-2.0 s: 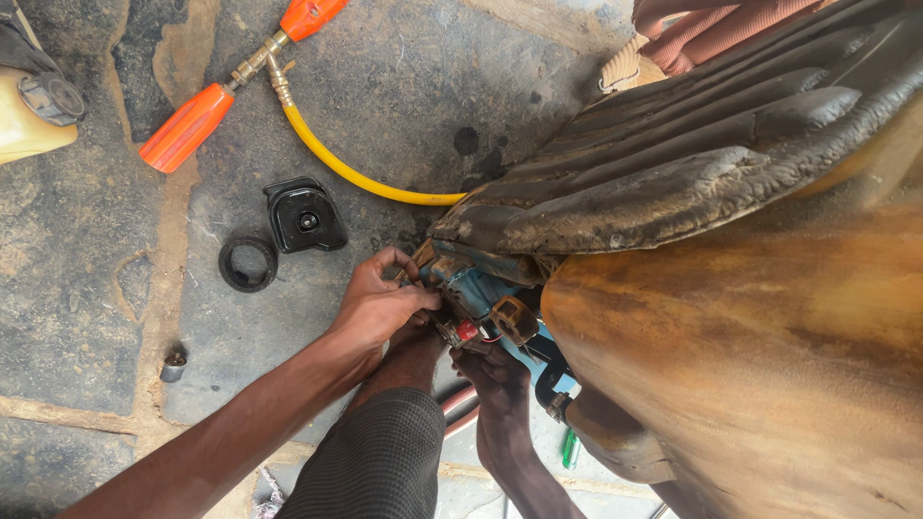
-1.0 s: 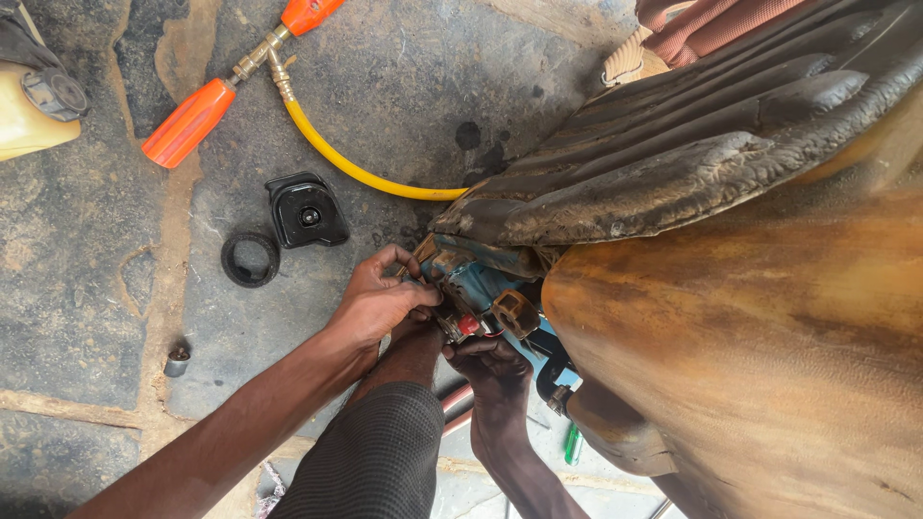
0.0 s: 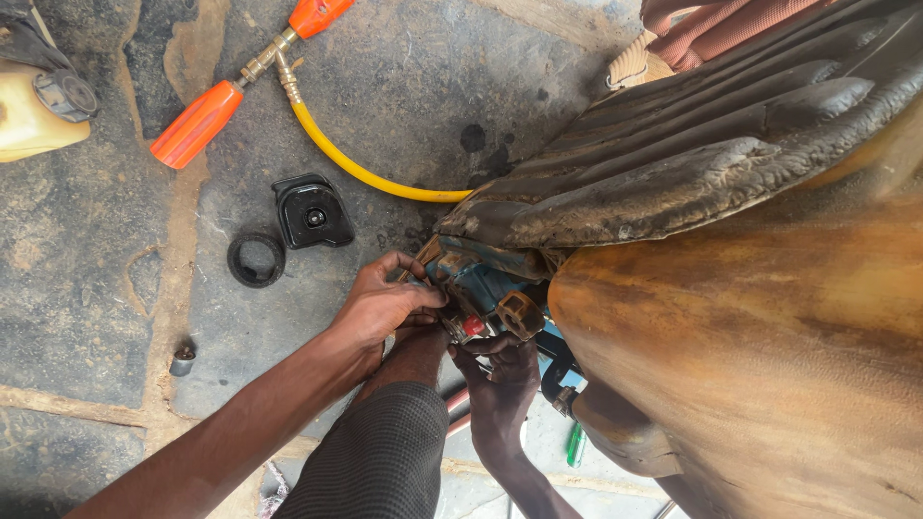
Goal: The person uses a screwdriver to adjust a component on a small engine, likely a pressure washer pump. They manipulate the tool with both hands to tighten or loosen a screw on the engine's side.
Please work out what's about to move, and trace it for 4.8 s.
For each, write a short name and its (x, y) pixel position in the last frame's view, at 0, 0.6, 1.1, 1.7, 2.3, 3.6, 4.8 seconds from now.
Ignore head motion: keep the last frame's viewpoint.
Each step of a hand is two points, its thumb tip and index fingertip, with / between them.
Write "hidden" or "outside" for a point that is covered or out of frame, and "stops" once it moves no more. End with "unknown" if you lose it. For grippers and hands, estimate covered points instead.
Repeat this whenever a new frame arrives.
right hand: (455, 353)/(483, 343) (455, 356)/(479, 346) (456, 354)/(480, 339) (470, 357)/(489, 340) (477, 360)/(478, 347) (463, 359)/(471, 348) (465, 357)/(473, 345)

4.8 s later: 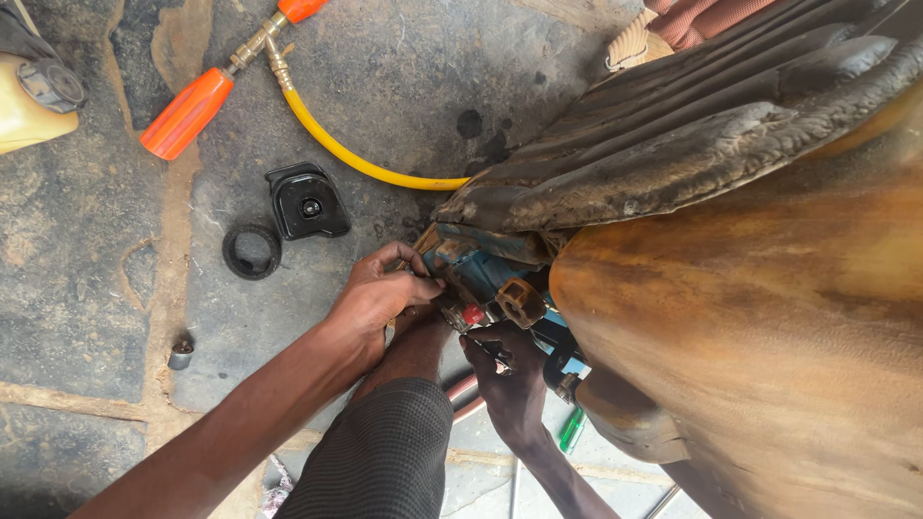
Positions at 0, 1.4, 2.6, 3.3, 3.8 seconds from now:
left hand: (437, 289)/(424, 271) (436, 290)/(425, 270) (443, 289)/(438, 261) (438, 287)/(452, 254) (437, 289)/(436, 263)

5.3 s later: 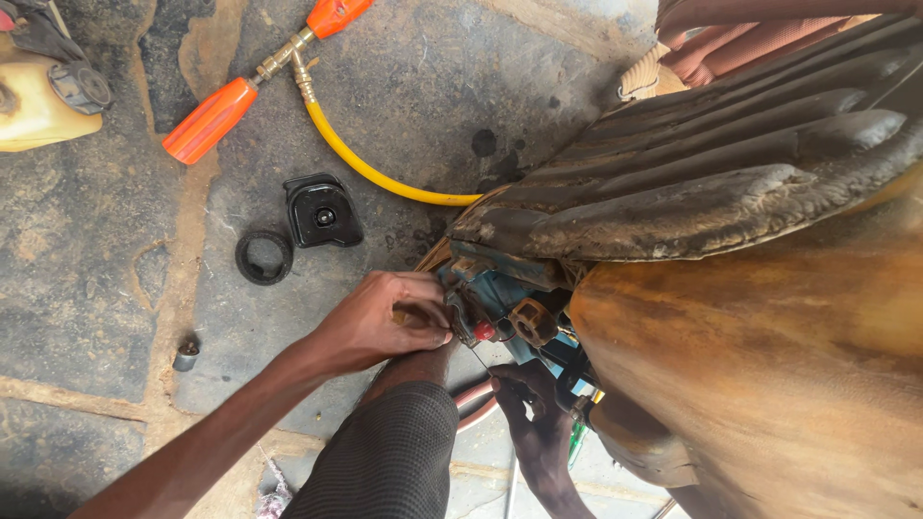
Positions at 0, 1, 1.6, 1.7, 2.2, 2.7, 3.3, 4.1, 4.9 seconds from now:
left hand: (446, 341)/(445, 326) (449, 338)/(453, 326) (426, 343)/(422, 334) (428, 344)/(425, 339) (433, 336)/(427, 342) (445, 335)/(451, 327) (436, 335)/(448, 319) (438, 326)/(442, 310) (439, 309)/(442, 292)
right hand: (496, 388)/(498, 373) (485, 383)/(486, 367) (483, 383)/(483, 368) (486, 382)/(486, 367) (491, 378)/(494, 364) (493, 378)/(496, 364) (489, 382)/(491, 364) (475, 362)/(476, 351) (471, 360)/(471, 348)

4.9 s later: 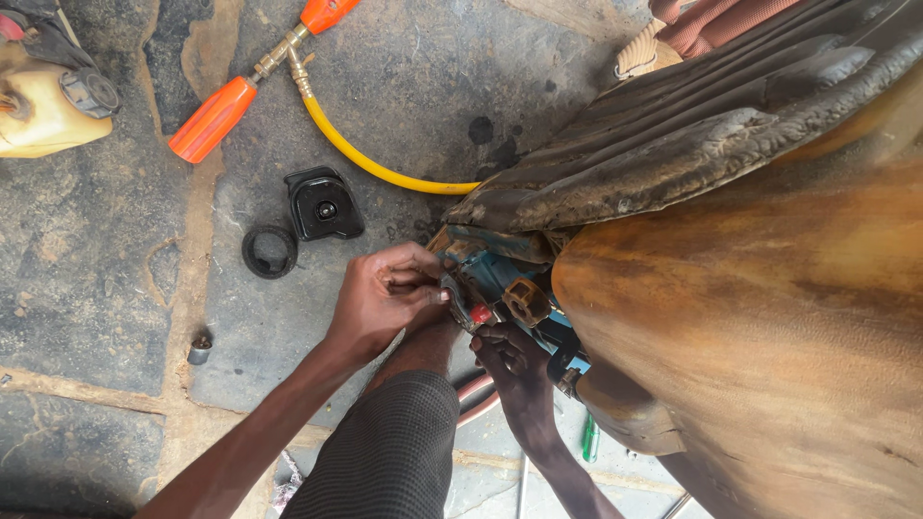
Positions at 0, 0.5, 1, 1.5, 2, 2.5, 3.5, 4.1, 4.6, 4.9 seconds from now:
backpack power sprayer with yellow tank: (699, 257) (703, 257) (712, 258) (714, 259) (725, 258) (750, 268) (743, 270) (748, 268) (752, 268) (743, 265)
left hand: (443, 297)/(445, 279) (445, 309)/(445, 281) (460, 293)/(451, 290) (464, 301)/(456, 291) (462, 297)/(456, 288) (456, 292)/(447, 283) (450, 300)/(448, 279) (459, 305)/(455, 290) (452, 284)/(451, 283) (449, 275)/(449, 276)
right hand: (478, 347)/(478, 336) (475, 349)/(476, 336) (473, 346)/(470, 336) (473, 347)/(469, 335) (474, 347)/(469, 336) (477, 347)/(468, 326) (508, 384)/(463, 344) (508, 379)/(464, 344) (523, 396)/(487, 329) (521, 401)/(498, 325)

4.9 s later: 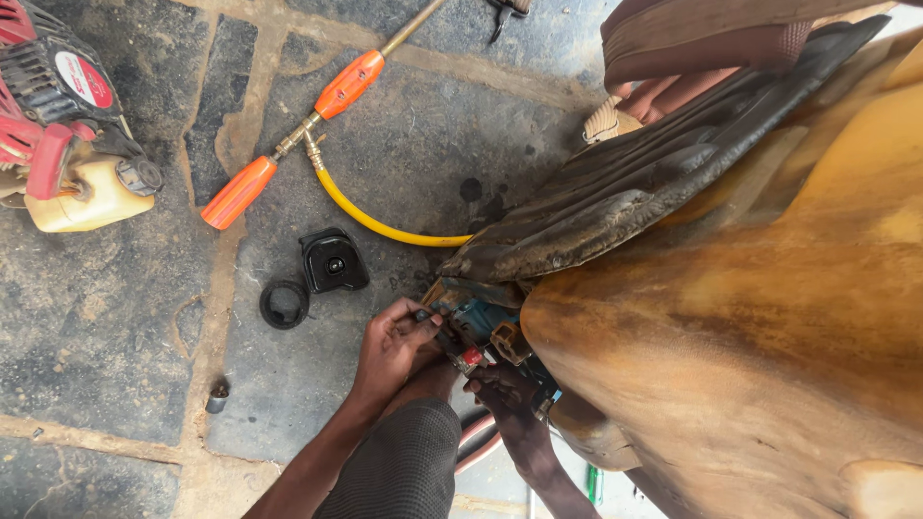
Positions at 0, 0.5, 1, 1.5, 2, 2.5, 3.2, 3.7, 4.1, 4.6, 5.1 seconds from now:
backpack power sprayer with yellow tank: (707, 296) (707, 295) (706, 296) (706, 295) (710, 293) (706, 289) (700, 288) (699, 291) (695, 292) (709, 294) (733, 287)
left hand: (442, 317)/(442, 317) (438, 319)/(438, 322) (453, 336)/(443, 318) (451, 329)/(442, 316) (456, 328)/(457, 320) (455, 329)/(451, 315) (452, 329)/(443, 322) (450, 330)/(442, 323) (445, 335)/(438, 324) (444, 343)/(455, 335) (447, 348)/(474, 308)
right hand: (513, 433)/(490, 361) (484, 390)/(475, 358) (479, 379)/(482, 362) (480, 383)/(476, 375) (483, 388)/(479, 377) (487, 389)/(488, 371) (475, 385)/(472, 364) (457, 377)/(458, 357) (471, 381)/(474, 361) (532, 457)/(532, 435) (602, 366)/(609, 331)

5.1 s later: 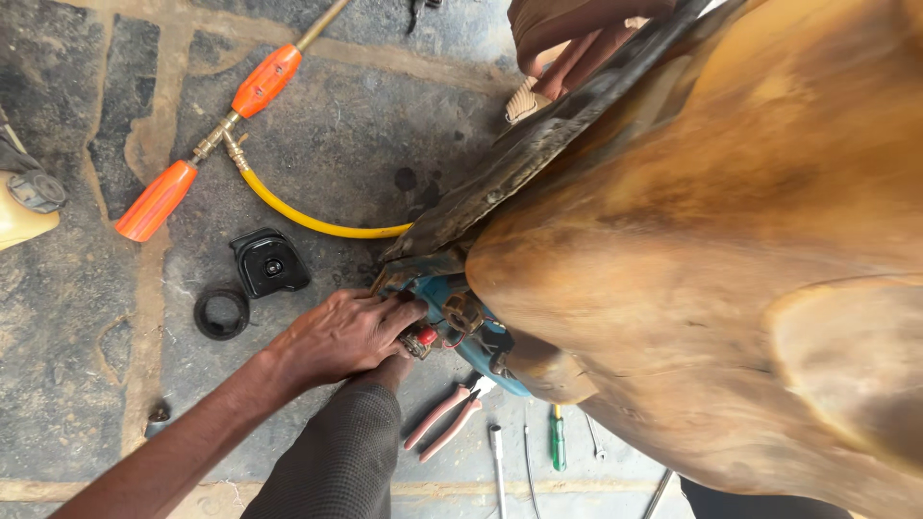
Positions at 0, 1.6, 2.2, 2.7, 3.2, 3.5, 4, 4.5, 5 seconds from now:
backpack power sprayer with yellow tank: (671, 245) (626, 182) (549, 180) (566, 183) (658, 150) (663, 133) (665, 145) (623, 184) (639, 228)
left hand: (408, 344)/(431, 299) (396, 299)/(424, 223) (338, 316)/(356, 263) (357, 317)/(385, 262) (440, 275)/(498, 202) (508, 323)/(548, 222) (542, 372)/(560, 281) (557, 433)/(563, 331) (543, 461)/(551, 369)
right hand: (563, 341)/(565, 306) outside (833, 326)/(880, 295) (857, 306)/outside (784, 214)/(877, 134) (531, 325)/(567, 287) (570, 346)/(592, 313) (580, 428)/(610, 389) (525, 447)/(531, 403)

